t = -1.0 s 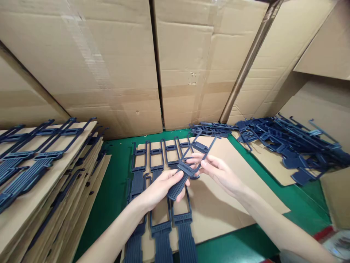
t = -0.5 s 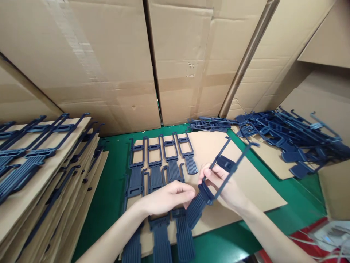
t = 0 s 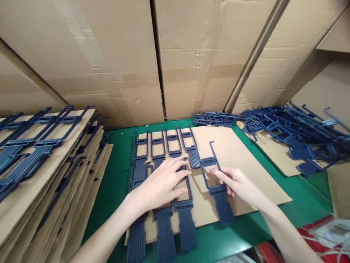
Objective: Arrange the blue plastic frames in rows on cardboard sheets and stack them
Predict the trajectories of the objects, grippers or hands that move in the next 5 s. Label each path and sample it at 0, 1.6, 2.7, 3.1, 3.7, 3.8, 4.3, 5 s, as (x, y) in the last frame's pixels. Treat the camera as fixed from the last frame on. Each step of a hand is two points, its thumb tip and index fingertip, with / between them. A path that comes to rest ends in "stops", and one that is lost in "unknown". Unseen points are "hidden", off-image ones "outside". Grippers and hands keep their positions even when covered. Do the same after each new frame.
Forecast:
blue plastic frame: (215, 184) (204, 192) stops
blue plastic frame: hidden hidden hidden hidden (212, 118) (212, 118) (215, 117) (226, 114)
left hand: (186, 190)/(193, 176) (188, 191)/(196, 166) (111, 220)/(117, 202) (115, 208)/(106, 194) (198, 152)/(197, 140) (200, 148)/(196, 136) stops
right hand: (215, 171)/(214, 179) (225, 171)/(220, 164) unknown

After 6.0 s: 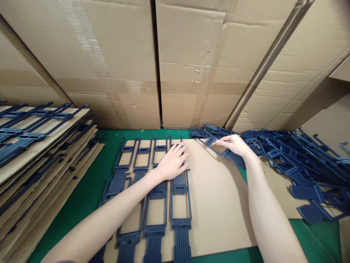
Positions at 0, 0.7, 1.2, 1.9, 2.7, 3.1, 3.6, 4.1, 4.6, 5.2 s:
blue plastic frame: (220, 149) (221, 156) (207, 163) (195, 163) stops
blue plastic frame: hidden hidden hidden (214, 135) (213, 135) (213, 134) (212, 133) (223, 159) (229, 226) (211, 225)
right hand: (216, 142)/(215, 145) (214, 147)/(212, 148) (203, 152)/(214, 162) (196, 154)/(203, 162) (213, 139)/(211, 140) (213, 138)/(211, 138) (217, 130)/(215, 128) (231, 147)/(227, 147) (230, 206)/(227, 208) (217, 208)/(216, 200)

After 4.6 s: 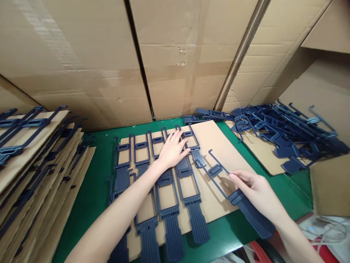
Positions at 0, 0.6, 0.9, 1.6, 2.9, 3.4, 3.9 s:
blue plastic frame: (232, 191) (217, 195) (227, 194) (219, 189) (216, 193) (212, 194) (212, 191)
right hand: (230, 176)/(227, 178) (220, 181)/(217, 174) (228, 183)/(225, 178) (211, 187)/(207, 180) (221, 185)/(218, 181) (218, 185)/(216, 183) (217, 181)/(214, 180)

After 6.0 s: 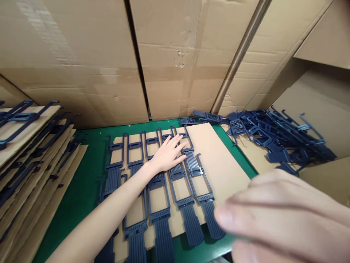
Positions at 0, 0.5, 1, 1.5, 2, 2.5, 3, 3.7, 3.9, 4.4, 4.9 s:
blue plastic frame: (211, 118) (211, 118) (211, 118) (210, 119) (216, 107) (205, 140) (212, 144) (210, 143) (211, 143) (209, 141) (205, 140)
left hand: (186, 157)/(187, 145) (185, 156)/(185, 145) (185, 156)/(186, 145) (186, 158)/(185, 147) (185, 157)/(185, 147) (185, 157)/(185, 147) (185, 156)/(186, 146) (178, 147)/(178, 155) stops

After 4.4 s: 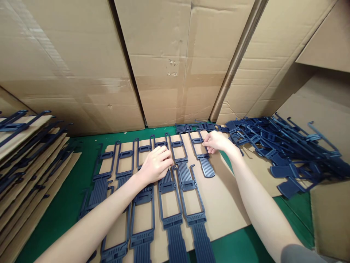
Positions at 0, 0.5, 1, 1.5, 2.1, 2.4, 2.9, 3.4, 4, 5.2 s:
blue plastic frame: (205, 126) (205, 126) (205, 126) (213, 127) (215, 139) (214, 174) (215, 187) (213, 193) (215, 194) (216, 198)
left hand: (169, 160)/(171, 167) (168, 159)/(172, 167) (173, 154)/(182, 150) (206, 128)/(201, 120) (206, 128)/(211, 129) (209, 157)/(209, 159) (202, 163)/(195, 175) (193, 155)/(197, 154) (194, 158)/(195, 159) (194, 160)/(195, 163)
right hand: (203, 146)/(204, 147) (198, 145)/(199, 144) (216, 136)/(213, 127) (216, 128)/(211, 127) (225, 112)/(219, 114) (209, 137)/(205, 137) (212, 150)/(211, 151) (209, 160)/(211, 160) (212, 158)/(208, 158) (214, 159)/(208, 159)

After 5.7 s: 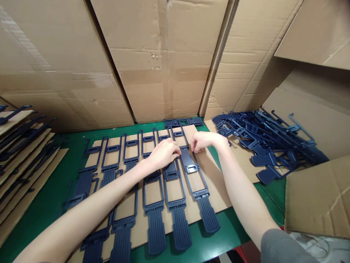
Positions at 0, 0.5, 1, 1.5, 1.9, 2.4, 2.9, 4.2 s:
left hand: (178, 154)/(180, 157) (179, 154)/(180, 157) (177, 154)/(181, 157) (193, 164)/(193, 155) (197, 169)/(193, 154) (145, 143)/(145, 128) (97, 156)/(96, 147) (118, 148)/(118, 139)
right hand: (198, 153)/(194, 153) (198, 153)/(195, 154) (198, 153)/(193, 154) (197, 152)/(193, 153) (216, 122)/(214, 123) (214, 123)/(214, 124) (217, 120)/(217, 121) (209, 126)/(209, 128)

